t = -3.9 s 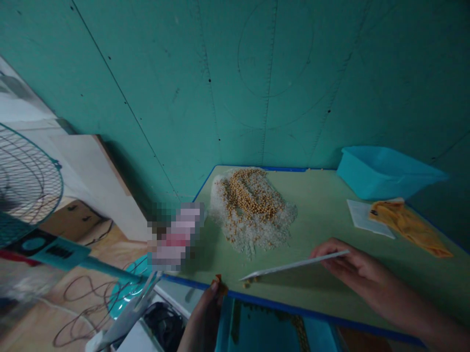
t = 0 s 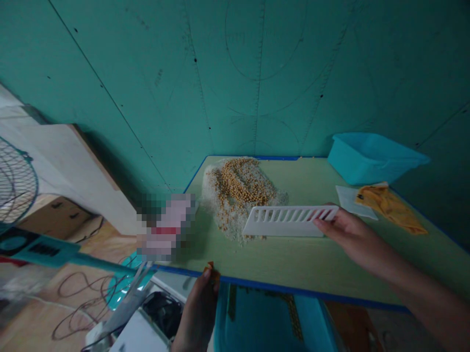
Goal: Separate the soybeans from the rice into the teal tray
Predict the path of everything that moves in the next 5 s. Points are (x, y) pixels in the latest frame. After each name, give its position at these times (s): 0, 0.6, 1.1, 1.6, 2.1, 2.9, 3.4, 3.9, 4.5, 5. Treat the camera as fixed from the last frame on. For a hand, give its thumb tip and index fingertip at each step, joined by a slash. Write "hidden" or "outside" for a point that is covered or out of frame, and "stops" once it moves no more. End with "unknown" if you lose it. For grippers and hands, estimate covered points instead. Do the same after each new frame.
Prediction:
white slotted plastic scraper: (289, 221) (289, 229) (291, 236) (293, 245) (350, 232) (324, 235) (308, 236) (287, 239) (292, 251) (294, 252)
right hand: (309, 218)/(309, 219) (312, 224)/(309, 226) (315, 231)/(310, 232) (317, 241)/(315, 243) (375, 233)/(365, 222) unknown

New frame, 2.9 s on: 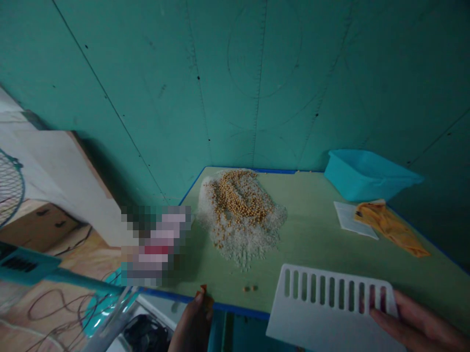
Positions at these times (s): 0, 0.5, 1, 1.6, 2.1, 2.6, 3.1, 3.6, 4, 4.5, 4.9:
white slotted plastic scraper: (325, 256) (308, 257) (287, 259) (292, 273) (294, 275) (291, 239) (244, 213) (242, 227) (244, 236) (249, 246) (252, 248)
shallow teal tray with soybeans: outside (266, 351) outside outside outside outside outside outside outside outside outside

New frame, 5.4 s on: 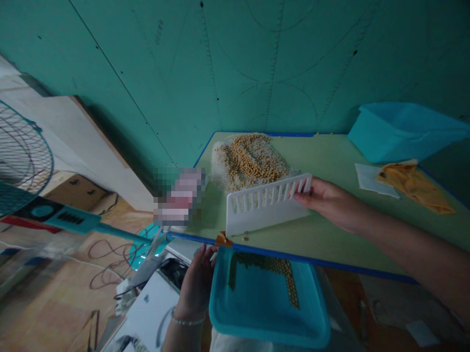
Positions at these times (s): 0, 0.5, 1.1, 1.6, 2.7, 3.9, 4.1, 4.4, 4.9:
white slotted plastic scraper: (267, 204) (266, 201) (267, 202) (268, 206) (273, 208) (277, 216) (279, 216) (294, 214) (324, 231)
shallow teal tray with soybeans: (268, 295) (269, 297) (270, 298) (270, 297) (274, 299) (273, 297) (273, 296) (275, 298) (279, 298)
left hand: (212, 247)/(217, 251) (213, 248)/(218, 251) (213, 249)/(219, 252) (213, 249)/(219, 252) (218, 248)/(223, 249) (215, 246)/(220, 247) (214, 246)/(220, 248) (217, 247)/(222, 247) (222, 248)/(229, 243)
right hand: (289, 197)/(289, 194) (287, 194)/(285, 189) (288, 196)/(288, 192) (289, 199)/(288, 195) (292, 200)/(287, 193) (296, 209)/(289, 202) (299, 209)/(291, 202) (315, 206)/(309, 202) (344, 221)/(335, 213)

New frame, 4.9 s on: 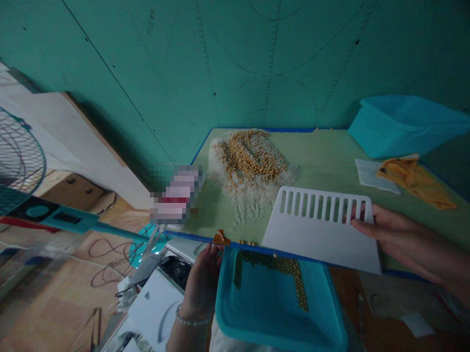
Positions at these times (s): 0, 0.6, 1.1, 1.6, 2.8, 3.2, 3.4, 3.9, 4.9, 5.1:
white slotted plastic scraper: (323, 228) (313, 225) (304, 222) (289, 218) (275, 252) (262, 231) (249, 213) (235, 177) (288, 149) (310, 157)
shallow teal tray with soybeans: (278, 297) (274, 297) (269, 295) (266, 294) (268, 292) (266, 292) (269, 292) (265, 293) (271, 294) (272, 292)
left hand: (219, 247)/(227, 242) (215, 247)/(221, 247) (210, 247)/(216, 249) (209, 247)/(214, 249) (209, 247)/(218, 246) (209, 248)/(215, 250) (211, 247)/(217, 249) (207, 250)/(214, 252) (213, 247)/(220, 248) (217, 249)/(225, 242)
right hand: (344, 219)/(334, 210) (334, 217)/(329, 207) (325, 212)/(320, 207) (310, 211)/(301, 202) (316, 254)/(294, 250) (305, 234)/(279, 234) (289, 220)/(267, 220) (260, 186)/(250, 182) (307, 155)/(302, 148) (328, 158)/(324, 154)

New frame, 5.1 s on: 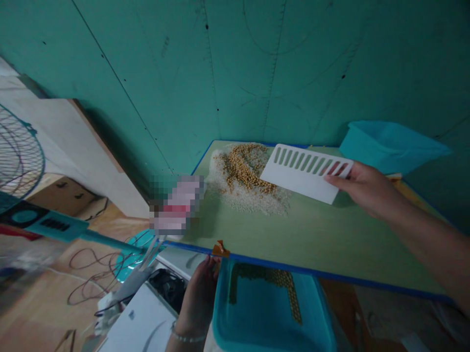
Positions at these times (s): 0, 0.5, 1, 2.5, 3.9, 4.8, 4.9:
white slotted plastic scraper: (305, 173) (303, 190) (309, 206) (310, 224) (344, 230) (331, 235) (331, 236)
shallow teal tray with soybeans: (271, 306) (277, 307) (278, 306) (280, 307) stops
left hand: (217, 260)/(224, 253) (224, 261)/(227, 257) (225, 267)/(228, 255) (227, 268)/(230, 254) stops
right hand: (322, 175)/(319, 171) (321, 193)/(318, 189) (329, 209)/(326, 207) (335, 226)/(332, 225) (373, 235)/(365, 227) (357, 237)/(348, 230) (358, 238)/(347, 230)

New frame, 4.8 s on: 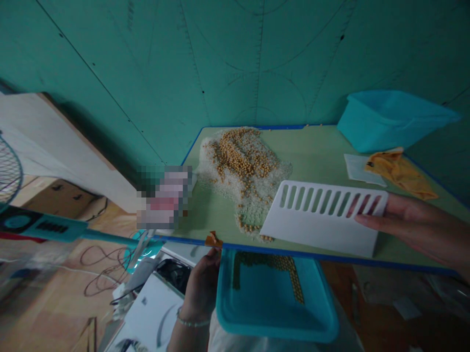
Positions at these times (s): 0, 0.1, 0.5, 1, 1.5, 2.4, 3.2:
white slotted plastic scraper: (325, 217) (326, 218) (325, 223) (335, 225) (344, 234) (326, 227) (323, 224)
right hand: (353, 218)/(343, 210) (354, 219)/(343, 211) (352, 221)/(342, 213) (363, 226)/(359, 219) (373, 232)/(370, 224) (352, 226)/(347, 218) (351, 227)/(346, 219)

